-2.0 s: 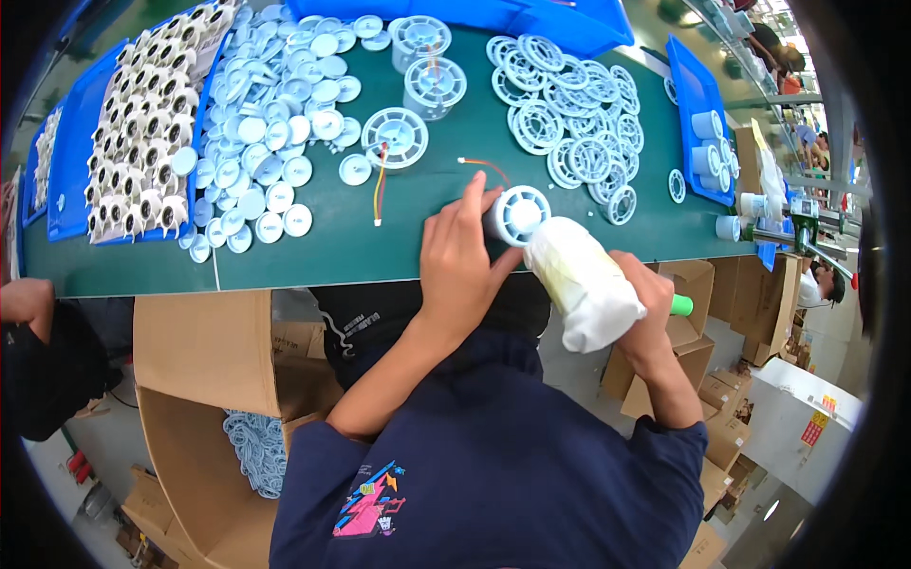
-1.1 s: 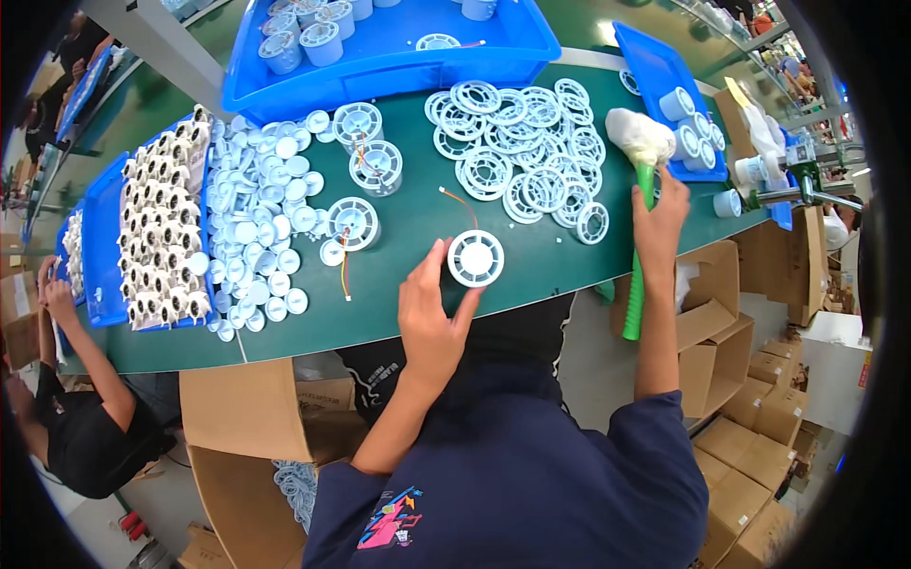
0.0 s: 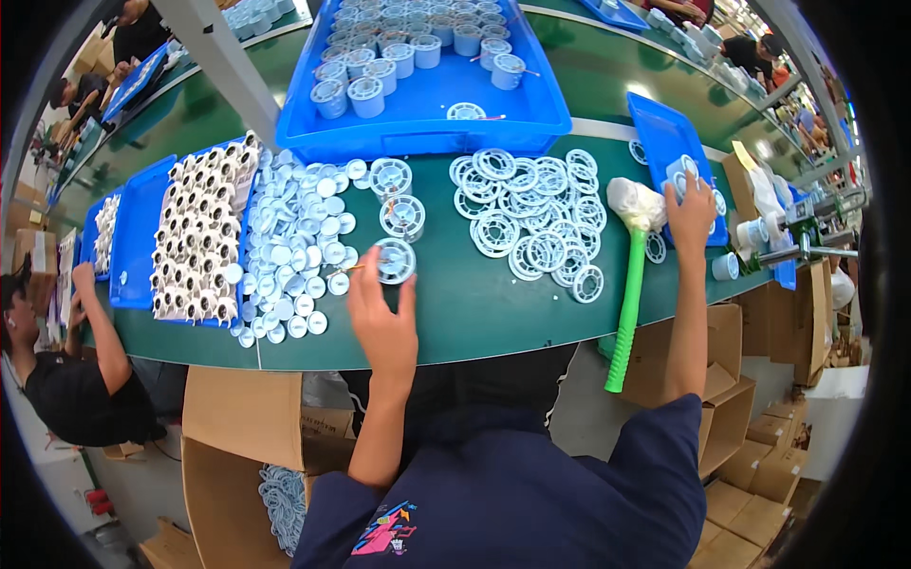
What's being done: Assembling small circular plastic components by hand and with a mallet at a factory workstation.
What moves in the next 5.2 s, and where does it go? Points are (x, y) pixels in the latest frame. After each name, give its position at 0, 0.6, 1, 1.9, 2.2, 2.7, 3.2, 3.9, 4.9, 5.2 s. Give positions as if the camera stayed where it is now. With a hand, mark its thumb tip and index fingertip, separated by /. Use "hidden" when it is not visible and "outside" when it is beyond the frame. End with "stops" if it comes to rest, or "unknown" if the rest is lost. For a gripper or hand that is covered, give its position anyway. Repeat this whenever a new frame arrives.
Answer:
light blue cylindrical housing with wire: (393, 262) (428, 294) (431, 298) (429, 299) (439, 305) stops
small light blue round cap: hidden hidden hidden (434, 299) (460, 304) (457, 304) (454, 306) (445, 304) (457, 307) (454, 308)
light blue spoked plastic ring: hidden hidden hidden hidden hidden (511, 229) (499, 311) (494, 302) (452, 305) (454, 307)
left hand: (407, 281)/(374, 249) (439, 313)/(413, 266) (447, 318)/(415, 265) (450, 323)/(415, 281) (454, 330)/(425, 285) (459, 327)/(430, 285) (471, 324)/(432, 279) (453, 315)/(435, 286) (459, 333)/(431, 285) (465, 329)/(432, 283)
right hand: (668, 188)/(681, 173) (347, 209)/(330, 200) (352, 215)/(332, 204) (450, 318)/(435, 290) (461, 321)/(463, 296) (503, 249)/(511, 237) (510, 311)/(518, 298) (491, 325)/(501, 279) (455, 336)/(450, 286) (456, 335)/(452, 287)

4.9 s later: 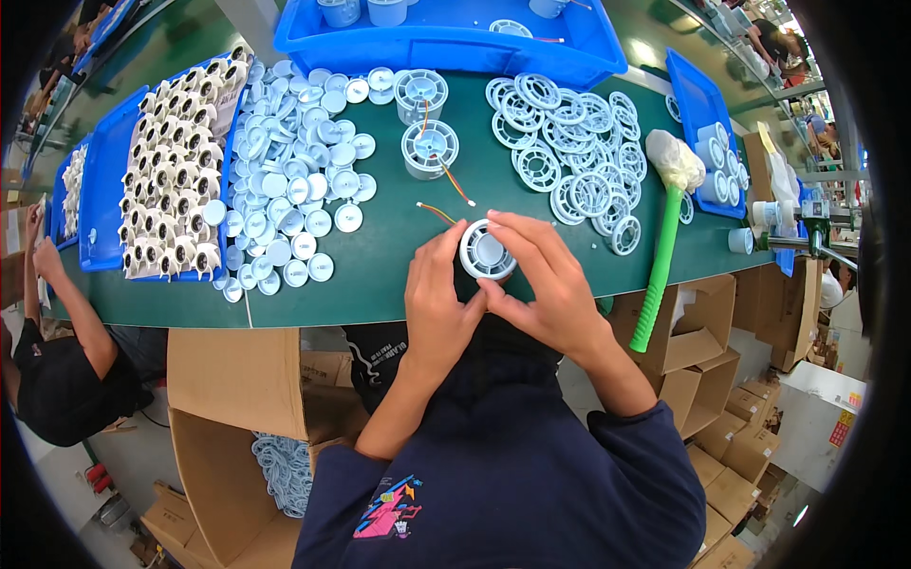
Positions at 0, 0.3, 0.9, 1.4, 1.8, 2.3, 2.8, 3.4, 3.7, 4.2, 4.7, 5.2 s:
green-handled mallet with white wrapped head: (669, 216) (669, 216) (673, 212) (637, 267) (590, 213) (540, 257) (586, 300) (663, 239) stops
light blue cylindrical housing with wire: (487, 252) (485, 252) (488, 251) (473, 252) (475, 250) (477, 249) (480, 249) (480, 254) (505, 256) (697, 139) hidden hidden
light blue cylindrical housing with wire: (430, 148) (430, 148) (430, 148) (430, 148) (430, 148) (430, 148) (430, 148) (430, 148) (430, 148) (430, 148) (454, 211) (463, 259)
light blue spoked plastic ring: (488, 249) (487, 250) (491, 249) (474, 251) (477, 249) (479, 248) (482, 247) (482, 253) (505, 256) hidden hidden hidden
left hand: (485, 279)/(459, 223) (492, 275)/(463, 221) (505, 275)/(467, 225) (491, 278)/(450, 225) (491, 276)/(452, 221) (489, 285)/(457, 232) (486, 278)/(444, 208) (485, 278)/(457, 219) (497, 284)/(465, 220) (420, 183)/(382, 125) (478, 238)/(430, 169) (470, 279)/(457, 243)
right hand: (487, 284)/(490, 227) (487, 283)/(492, 227) (661, 232)/(684, 210) (601, 278)/(615, 242) (570, 240)/(578, 204) (535, 245)/(524, 213) (564, 290)/(572, 269) (656, 225)/(692, 201) (513, 299)/(532, 230) (692, 150)/(710, 127) (719, 168)/(733, 162) (463, 188)/(445, 170)

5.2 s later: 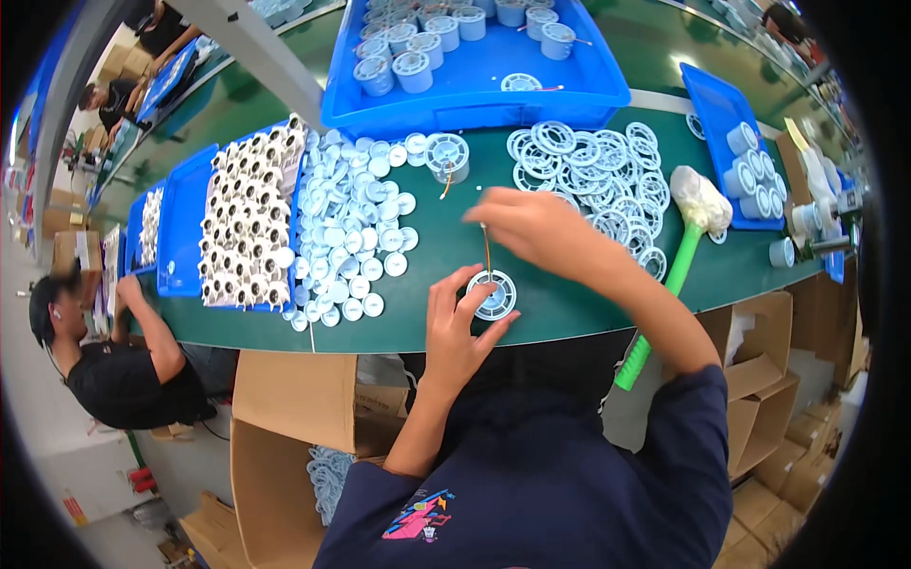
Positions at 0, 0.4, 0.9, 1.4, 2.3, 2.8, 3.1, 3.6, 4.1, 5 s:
small light blue round cap: hidden hidden (503, 299) (488, 289) stops
light blue spoked plastic ring: hidden hidden hidden hidden (558, 205) (555, 235) (541, 253) (514, 222) (517, 219) (488, 291)
left hand: (507, 315)/(490, 283) (507, 315)/(499, 278) (511, 322)/(491, 270) (508, 307)/(474, 266) stops
right hand: (494, 234)/(476, 219) (422, 214)/(408, 199) (507, 295)/(503, 287) (480, 176)/(470, 146) (542, 196)/(545, 181) (567, 242)/(576, 239) (549, 273)/(560, 244) (513, 243)/(505, 195) (518, 245)/(519, 208) (500, 326)/(479, 286)

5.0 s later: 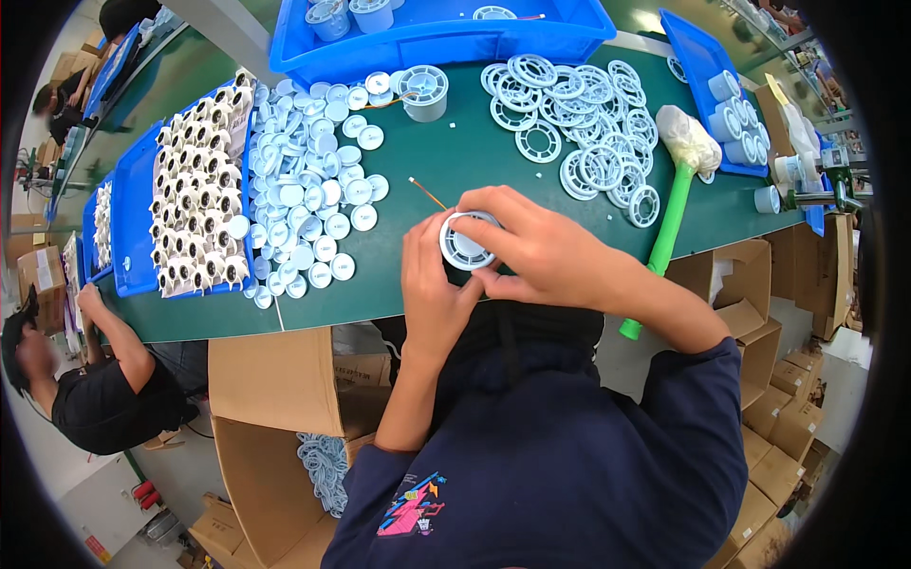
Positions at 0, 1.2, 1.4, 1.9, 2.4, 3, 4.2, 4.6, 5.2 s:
green-handled mallet with white wrapped head: (676, 199) (686, 206) (714, 238) (583, 219) (543, 199) (603, 280) (512, 207) stops
light blue cylindrical housing with wire: (470, 242) (471, 236) (486, 232) (474, 237) (466, 248) (462, 247) (732, 152) (738, 138) (740, 133)
light blue cylindrical housing with wire: (424, 92) (424, 92) (424, 92) (424, 92) (424, 92) (424, 92) (424, 92) (407, 94) (404, 253)
left hand: (485, 260)/(451, 212) (490, 265)/(447, 218) (500, 268)/(456, 219) (494, 268)/(451, 215) (498, 259)/(451, 210) (493, 262)/(431, 195) (431, 169)/(375, 128) (438, 102)/(384, 77) (412, 288)/(403, 242)
right hand: (488, 278)/(461, 233) (675, 206)/(698, 188) (700, 237)/(714, 208) (568, 223)/(565, 185) (523, 200)/(494, 171) (577, 278)/(574, 247) (718, 150)/(736, 140) (708, 141)/(730, 126) (562, 263)/(574, 236)

